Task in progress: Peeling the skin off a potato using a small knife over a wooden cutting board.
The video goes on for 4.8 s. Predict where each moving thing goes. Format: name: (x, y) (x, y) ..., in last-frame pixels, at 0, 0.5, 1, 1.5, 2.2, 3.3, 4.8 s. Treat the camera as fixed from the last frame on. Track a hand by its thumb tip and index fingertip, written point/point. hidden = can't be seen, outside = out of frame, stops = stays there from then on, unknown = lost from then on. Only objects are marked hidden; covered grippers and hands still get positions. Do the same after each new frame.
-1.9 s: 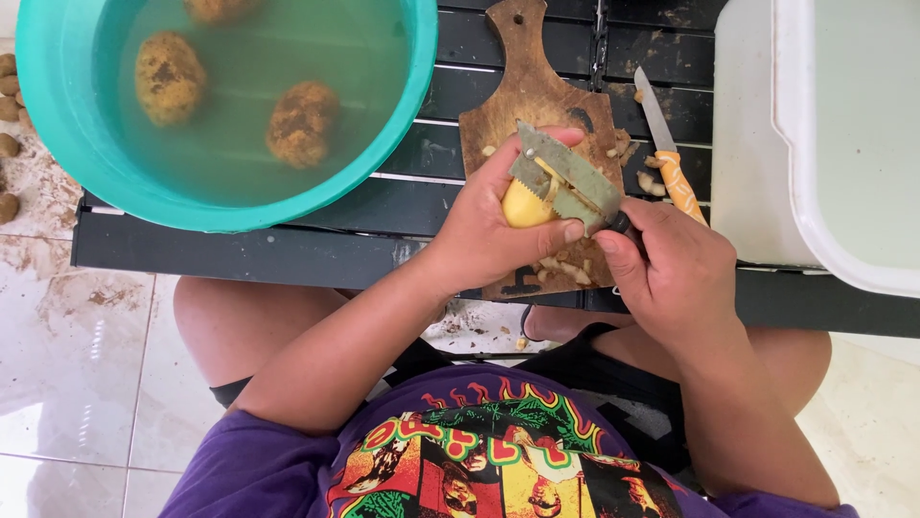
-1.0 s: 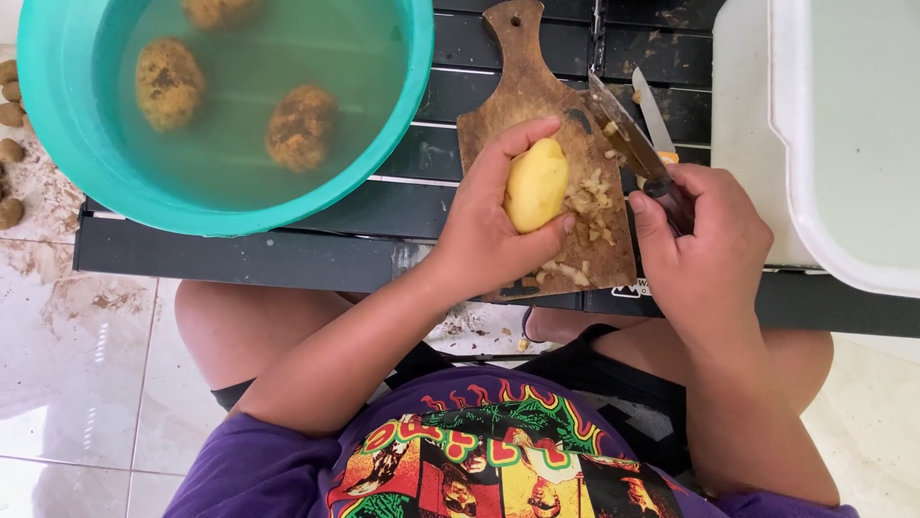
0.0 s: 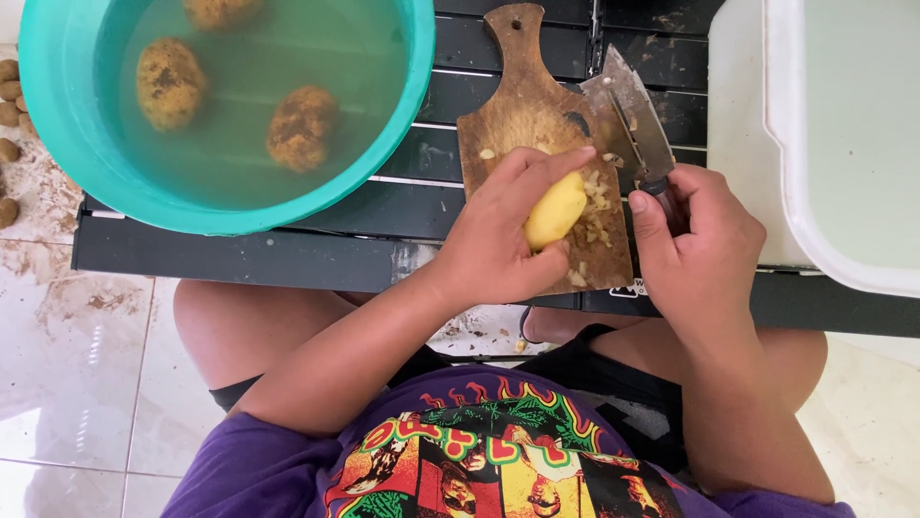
peeled yellow potato: (555, 209) (541, 173) (544, 174) (581, 194) (504, 167) (519, 192) (524, 210)
wide slotted peeler knife with black handle: (643, 147) (646, 149) (654, 145) (704, 158) (540, 207) (633, 158) (557, 200)
left hand: (550, 247)/(589, 150) (566, 209)/(550, 122) (550, 203)/(554, 144) (587, 240)/(575, 149) (474, 147)/(504, 108) (499, 173)/(533, 138) (502, 169)/(534, 145)
right hand: (640, 195)/(658, 184) (648, 195)/(658, 181) (647, 198)/(680, 177) (614, 220)/(627, 199) (569, 242)/(577, 225) (648, 196)/(632, 213) (578, 235)/(591, 230)

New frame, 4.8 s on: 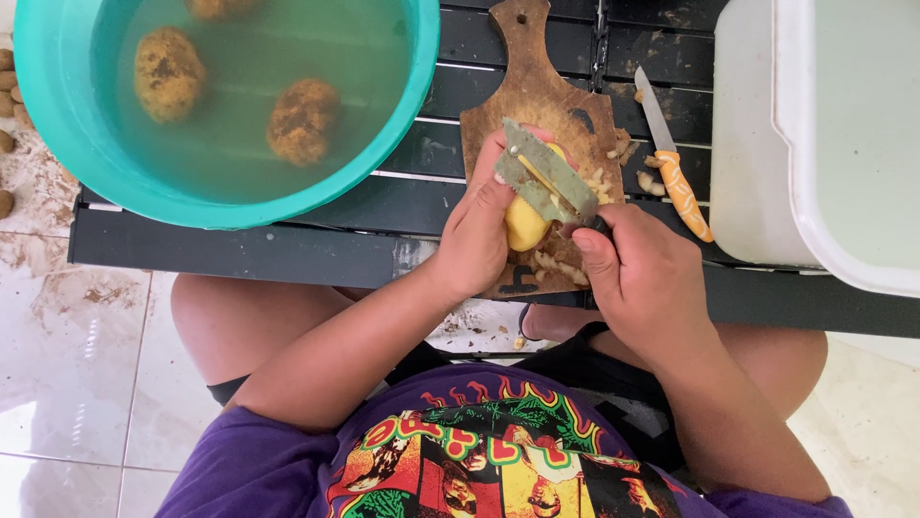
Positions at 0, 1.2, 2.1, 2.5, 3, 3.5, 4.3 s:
peeled yellow potato: (529, 206) (534, 199) (523, 189) (524, 198) (523, 197) (530, 189) (558, 222)
wide slotted peeler knife with black handle: (562, 196) (670, 168) (620, 162) (621, 163) (623, 162) (592, 205) (591, 193)
left hand: (507, 164)/(540, 140) (519, 167)/(548, 155) (507, 194)/(544, 136) (478, 149)/(539, 148) (527, 193)/(515, 114) (558, 217)/(553, 139) (564, 248)/(559, 186)
right hand: (584, 231)/(596, 226) (633, 207)/(644, 191) (645, 200)/(645, 200) (645, 198)/(644, 197) (650, 199)/(653, 190) (628, 239)/(633, 217) (627, 237)/(631, 215)

